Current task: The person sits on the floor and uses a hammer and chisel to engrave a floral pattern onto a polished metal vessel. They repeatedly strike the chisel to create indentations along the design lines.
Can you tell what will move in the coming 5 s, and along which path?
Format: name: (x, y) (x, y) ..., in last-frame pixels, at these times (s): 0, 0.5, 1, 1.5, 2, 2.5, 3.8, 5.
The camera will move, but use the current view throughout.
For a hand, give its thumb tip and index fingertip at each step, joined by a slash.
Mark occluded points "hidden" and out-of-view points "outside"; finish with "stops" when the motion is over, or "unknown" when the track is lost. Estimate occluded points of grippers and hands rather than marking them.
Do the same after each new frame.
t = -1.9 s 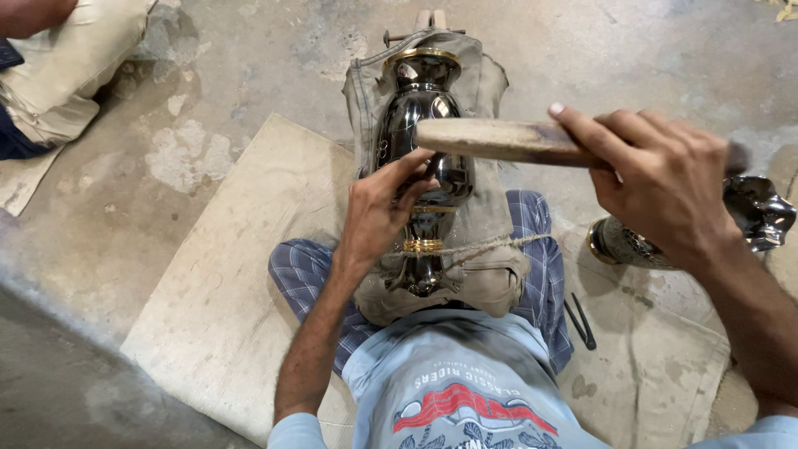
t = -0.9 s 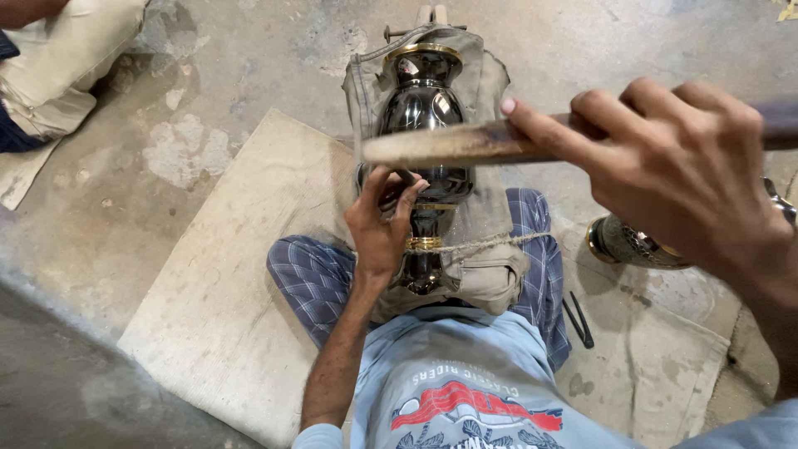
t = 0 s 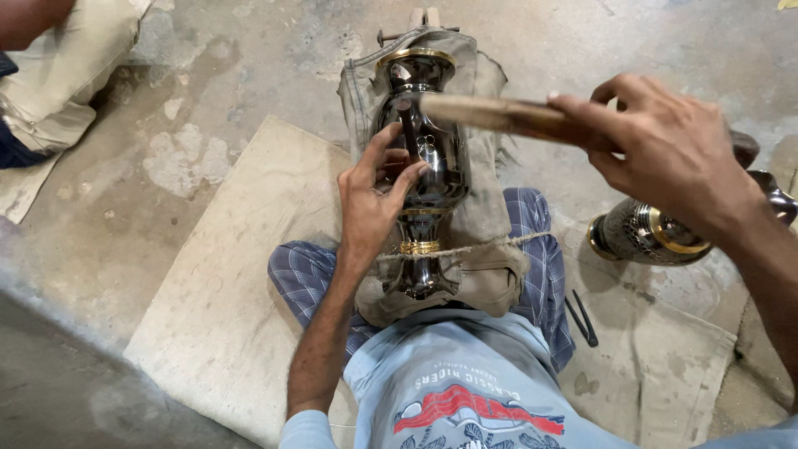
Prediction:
wooden mallet stick: (580, 126) (577, 94) (569, 95) (563, 97) (565, 102) (559, 113) (544, 125) (543, 186)
dark metal chisel: (410, 135) (412, 144) (413, 148) (413, 148) (413, 154) (413, 154) (425, 165) (438, 190)
left hand: (423, 167)/(403, 126) (423, 169)/(407, 128) (425, 170)/(408, 134) (425, 173)/(406, 137) (423, 181)/(407, 145) (422, 181)/(409, 146) (426, 185)/(421, 151) (436, 197)/(460, 169)
right hand: (595, 147)/(565, 105) (607, 111)/(570, 49) (594, 105)/(541, 59) (583, 104)/(532, 67) (584, 121)/(546, 54) (583, 128)/(549, 70) (581, 152)/(562, 84) (569, 199)/(574, 165)

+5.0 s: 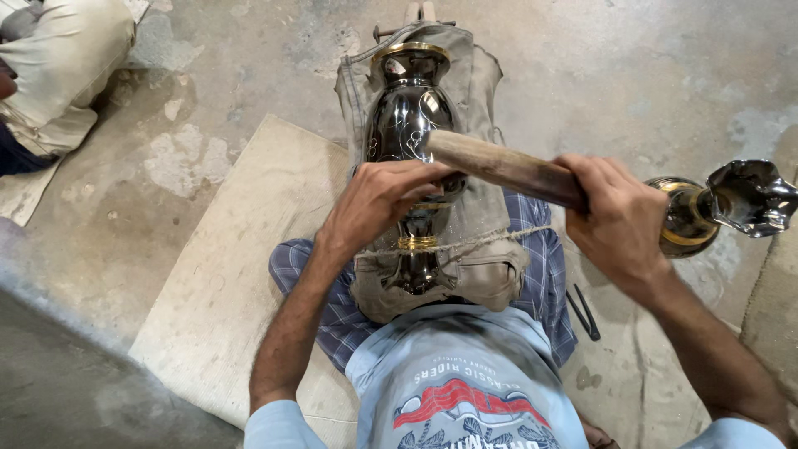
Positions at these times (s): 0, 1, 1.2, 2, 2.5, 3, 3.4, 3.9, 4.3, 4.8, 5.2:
wooden mallet stick: (542, 180) (536, 178) (510, 170) (501, 170) (543, 209) (568, 146) (533, 166) (521, 181) (566, 170) (580, 150) (582, 156)
dark metal chisel: (436, 186) (314, 132) (326, 168) (349, 186) (345, 172) (421, 123) (460, 167) (463, 169) (466, 170) (467, 167) (470, 173)
left hand: (435, 192)/(458, 164) (345, 145)/(325, 123) (328, 139)/(346, 142) (362, 162)/(376, 169) (345, 155)/(345, 142) (427, 164)/(415, 100) (445, 190)/(467, 147) (445, 194)/(474, 153) (445, 194)/(474, 157) (446, 191)/(472, 152) (445, 196)/(476, 160)
right hand: (569, 193)/(573, 158) (518, 221)/(515, 181) (490, 219)/(480, 169) (489, 225)/(478, 177) (474, 239)/(484, 230) (528, 206)/(547, 180) (528, 214)/(546, 171) (536, 219)/(543, 170) (575, 191)/(590, 152) (566, 193)/(588, 149) (564, 195)/(582, 152)

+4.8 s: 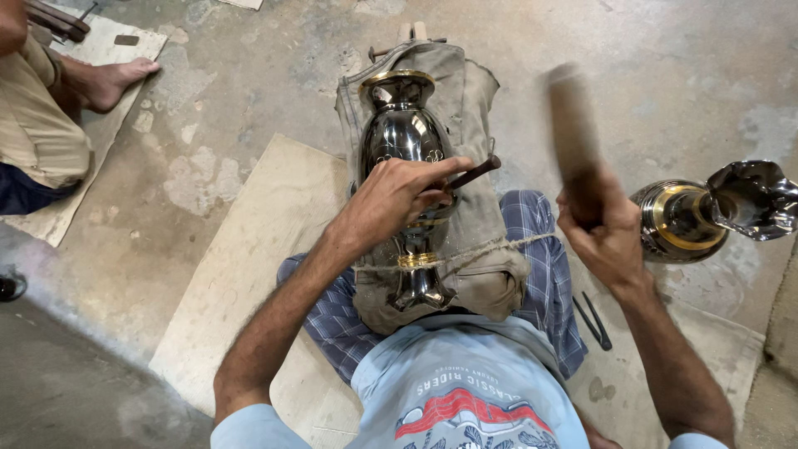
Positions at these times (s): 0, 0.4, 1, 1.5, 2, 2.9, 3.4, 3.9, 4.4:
wooden mallet stick: (579, 156) (581, 163) (546, 189) (560, 198) (553, 207) (566, 165) (526, 187) (585, 144) (586, 80)
dark metal chisel: (465, 177) (468, 183) (474, 192) (472, 196) (466, 201) (426, 142) (458, 161) (459, 163) (431, 142)
left hand: (445, 202)/(469, 163) (445, 206)/(473, 171) (438, 202)/(479, 176) (435, 207)/(480, 178) (444, 216)/(478, 183) (422, 177)/(423, 126) (434, 192)/(461, 151) (434, 192)/(463, 152) (425, 179)/(428, 134)
right hand: (567, 200)/(586, 155) (566, 202)/(581, 159) (565, 208)/(576, 173) (569, 211)/(577, 186) (569, 211)/(579, 185) (551, 228)/(580, 169) (548, 230)/(544, 176) (591, 191)/(599, 140) (583, 134)/(583, 81)

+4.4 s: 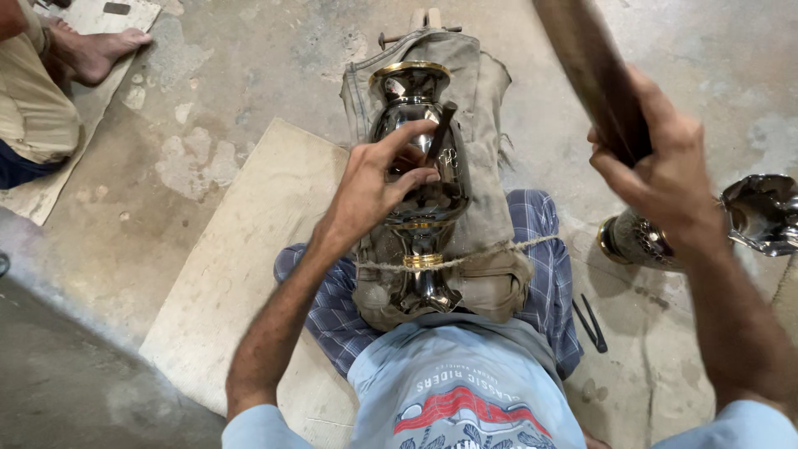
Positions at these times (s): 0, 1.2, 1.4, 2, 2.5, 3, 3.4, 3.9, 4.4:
wooden mallet stick: (603, 81) (554, 99) (546, 121) (613, 220) (568, 171) (610, 215) (578, 220) (538, 231) (544, 209)
dark metal chisel: (439, 137) (430, 134) (448, 141) (465, 143) (487, 178) (485, 188) (485, 196) (481, 207) (484, 200)
left hand: (431, 174)/(437, 129) (430, 175)/(423, 130) (432, 178)/(444, 136) (446, 181)/(469, 133) (453, 196)/(493, 171) (450, 197)/(490, 177) (450, 204)/(487, 185) (451, 196)/(483, 192) (443, 193)/(484, 183)
right hand: (596, 136)/(601, 82) (586, 124)/(553, 64) (578, 154)/(568, 96) (543, 242)/(562, 222) (524, 248)/(539, 241) (541, 247)/(554, 244) (538, 244)/(557, 237) (537, 251)/(553, 243) (541, 242)/(556, 240)

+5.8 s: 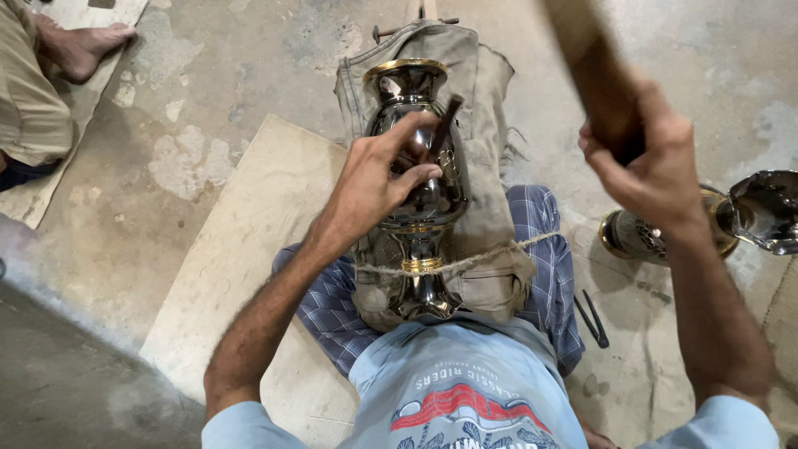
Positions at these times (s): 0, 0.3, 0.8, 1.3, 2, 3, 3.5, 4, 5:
wooden mallet stick: (598, 75) (610, 55) (545, 56) (566, 54) (551, 44) (565, 56) (606, 79) (601, 126) (551, 215)
dark metal chisel: (443, 130) (437, 128) (433, 128) (434, 131) (416, 133) (437, 127) (463, 137) (482, 151) (486, 201)
left hand: (435, 172)/(439, 126) (437, 174)/(432, 120) (435, 174)/(425, 122) (433, 177)/(425, 130) (433, 169)/(413, 120) (441, 173)/(432, 122) (449, 177)/(459, 130) (454, 184)/(477, 142) (450, 197)/(494, 186)
right hand: (590, 135)/(605, 87) (592, 108)/(597, 53) (568, 110)/(544, 41) (573, 118)/(563, 46) (572, 94)/(550, 32) (586, 111)/(564, 38) (591, 146)/(598, 92) (585, 198)/(603, 142) (561, 240)/(582, 214)

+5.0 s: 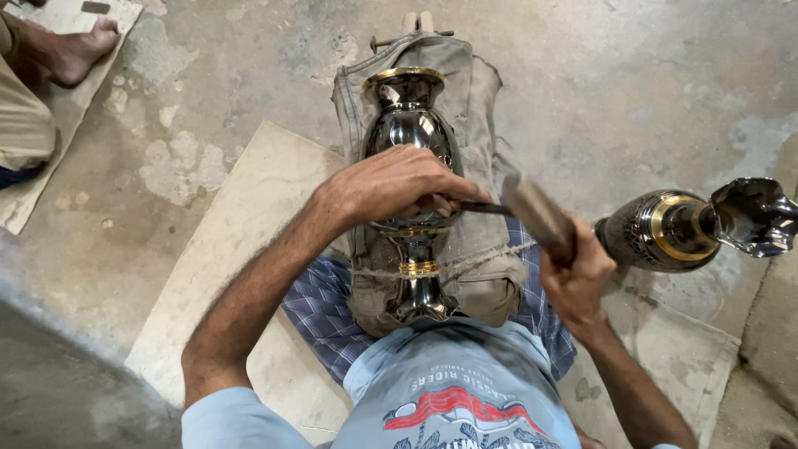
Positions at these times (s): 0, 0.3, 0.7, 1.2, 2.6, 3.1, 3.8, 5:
wooden mallet stick: (542, 221) (599, 234) (551, 214) (564, 181) (540, 166) (558, 100) (557, 35) (493, 72)
dark metal chisel: (480, 207) (482, 207) (476, 187) (465, 172) (456, 169) (440, 150) (400, 151) (377, 170)
left hand: (444, 203)/(488, 193) (441, 206)/(484, 193) (440, 197)/(479, 175) (436, 194)/(467, 156) (431, 198)/(457, 159) (426, 188)/(435, 145) (417, 180)/(396, 139) (408, 186)/(381, 163)
right hand: (552, 245)/(572, 220) (557, 235)/(571, 213) (547, 243)/(564, 218) (511, 243)/(521, 234) (566, 205)/(580, 172) (588, 145)/(576, 85) (547, 75)/(540, 4) (494, 67)/(430, 47)

